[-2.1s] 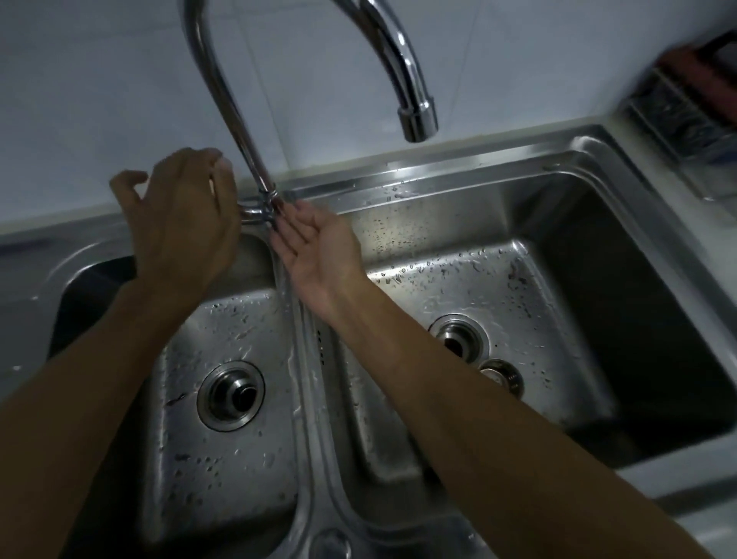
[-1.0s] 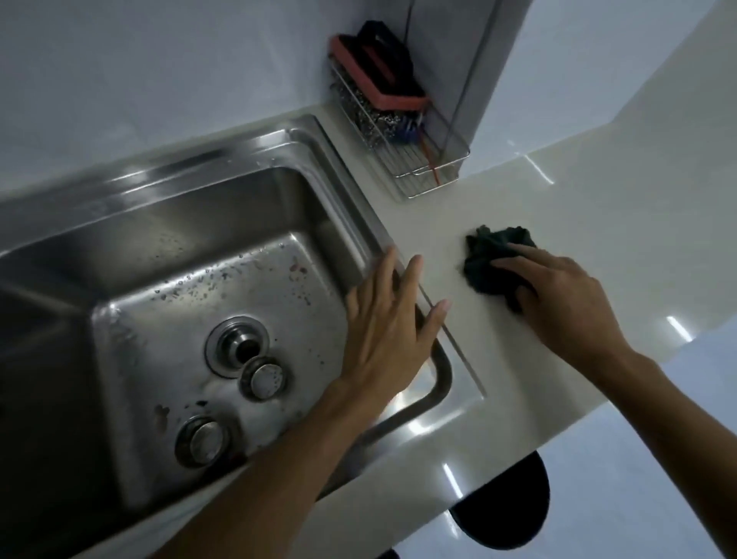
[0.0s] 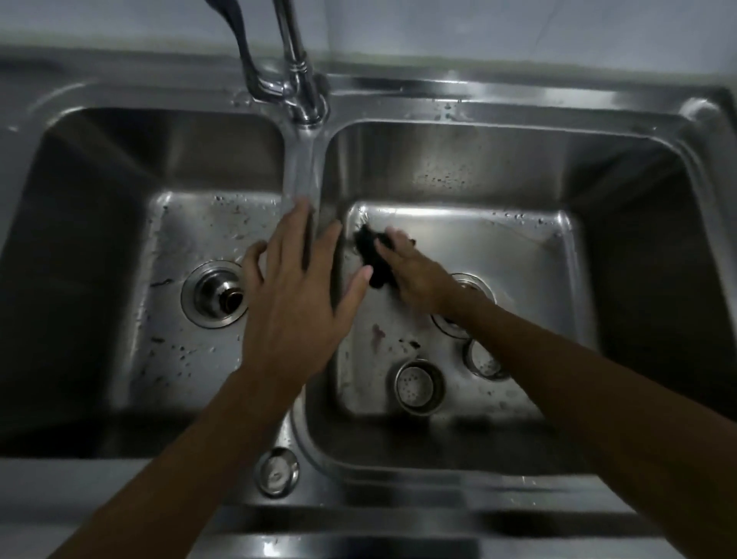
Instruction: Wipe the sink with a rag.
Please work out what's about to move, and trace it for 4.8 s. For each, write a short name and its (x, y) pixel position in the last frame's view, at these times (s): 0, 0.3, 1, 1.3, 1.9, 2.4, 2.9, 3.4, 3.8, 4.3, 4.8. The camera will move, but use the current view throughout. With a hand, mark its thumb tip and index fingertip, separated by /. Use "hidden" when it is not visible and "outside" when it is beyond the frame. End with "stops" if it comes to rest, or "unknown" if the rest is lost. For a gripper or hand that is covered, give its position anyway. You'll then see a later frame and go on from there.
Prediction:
dark rag: (375, 254) (370, 359) (467, 287) (527, 285) (428, 213) (449, 233) (539, 346) (474, 398) (388, 397) (544, 400) (338, 400)
right hand: (395, 276)/(383, 240) (406, 349)/(363, 351) (500, 298)/(469, 273) (556, 305)/(536, 276) (409, 231)/(430, 209) (464, 261)/(455, 219) (555, 373)/(528, 341) (484, 411)/(471, 395) (423, 403)/(393, 399) (547, 414)/(532, 401) (360, 405)/(357, 397)

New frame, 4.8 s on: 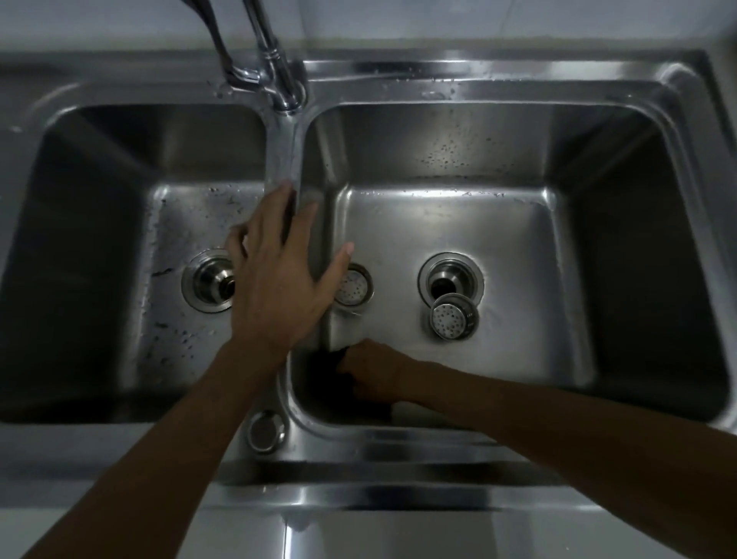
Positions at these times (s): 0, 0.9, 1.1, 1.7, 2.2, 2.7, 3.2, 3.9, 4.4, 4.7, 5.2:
dark rag: (329, 376) (222, 433) (80, 435) (124, 358) (175, 209) (162, 196) (238, 262) (270, 304) (95, 378) (198, 346) (154, 318)
left hand: (344, 245)/(310, 205) (172, 372)/(150, 313) (46, 363)/(15, 310) (24, 232)/outside (24, 234)/(0, 185) (24, 233)/(3, 187) (7, 229)/outside (15, 231)/outside stops
right hand: (350, 380)/(349, 373) (247, 487)/(193, 445) (107, 444)/(62, 400) (141, 389)/(125, 348) (181, 230)/(190, 192) (144, 220)/(169, 190) (240, 310)/(247, 263) (252, 341)/(262, 307) (97, 385)/(113, 378) (198, 360)/(183, 349) (166, 345)/(143, 319)

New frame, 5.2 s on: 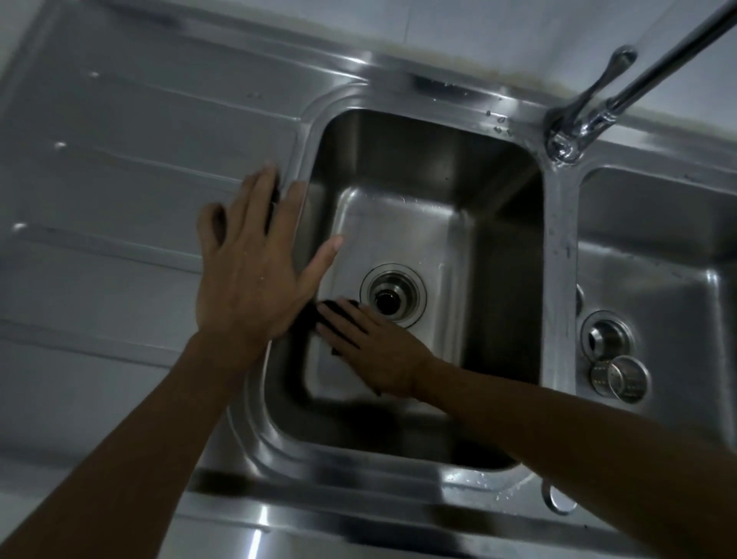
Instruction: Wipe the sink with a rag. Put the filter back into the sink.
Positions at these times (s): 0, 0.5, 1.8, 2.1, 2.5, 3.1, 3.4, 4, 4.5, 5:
dark rag: (336, 323) (444, 252) (512, 455) (560, 441) (563, 175) (670, 533) outside outside outside hidden
round metal sink strainer: (622, 378) (622, 378) (622, 378) (622, 378) (622, 378) (622, 378) (622, 378) (622, 378) (622, 378) (623, 345)
left hand: (331, 237)/(291, 181) (331, 236)/(292, 183) (492, 427)/(453, 347) (534, 431)/(477, 358) (614, 364)/(564, 291) outside/(565, 444) outside outside (670, 422)/(658, 365) (631, 338)/(628, 317)
right hand: (346, 354)/(325, 321) (432, 285)/(447, 244) (555, 497)/(496, 457) (573, 470)/(543, 432) (563, 197)/(555, 163) outside/(629, 515) outside outside outside (631, 362)/(643, 319)

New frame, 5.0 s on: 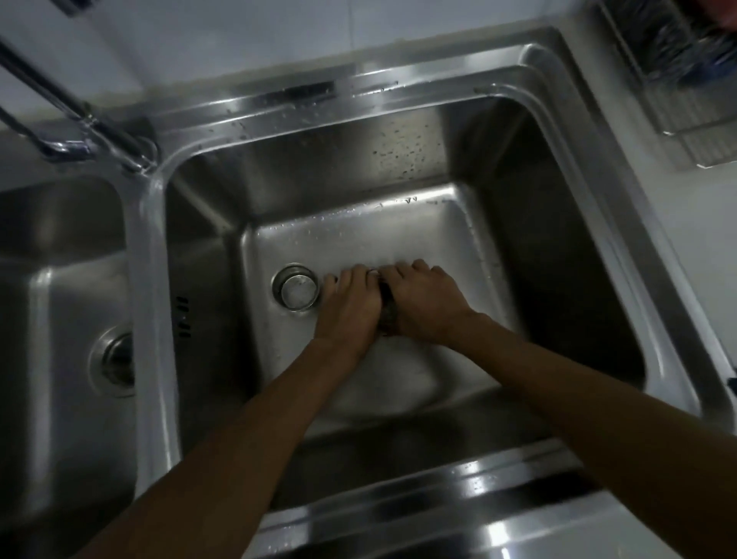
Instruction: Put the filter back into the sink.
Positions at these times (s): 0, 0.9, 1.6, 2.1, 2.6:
round metal sink strainer: (296, 288) (305, 288) (37, 325) (109, 357) (130, 361)
left hand: (376, 299)/(372, 276) (300, 299)/(284, 277) (60, 371)/outside (112, 381)/(78, 334) (139, 385)/(107, 331)
right hand: (377, 324)/(385, 272) (303, 313)/(309, 264) (45, 392)/outside (102, 386)/(95, 326) (128, 370)/(118, 325)

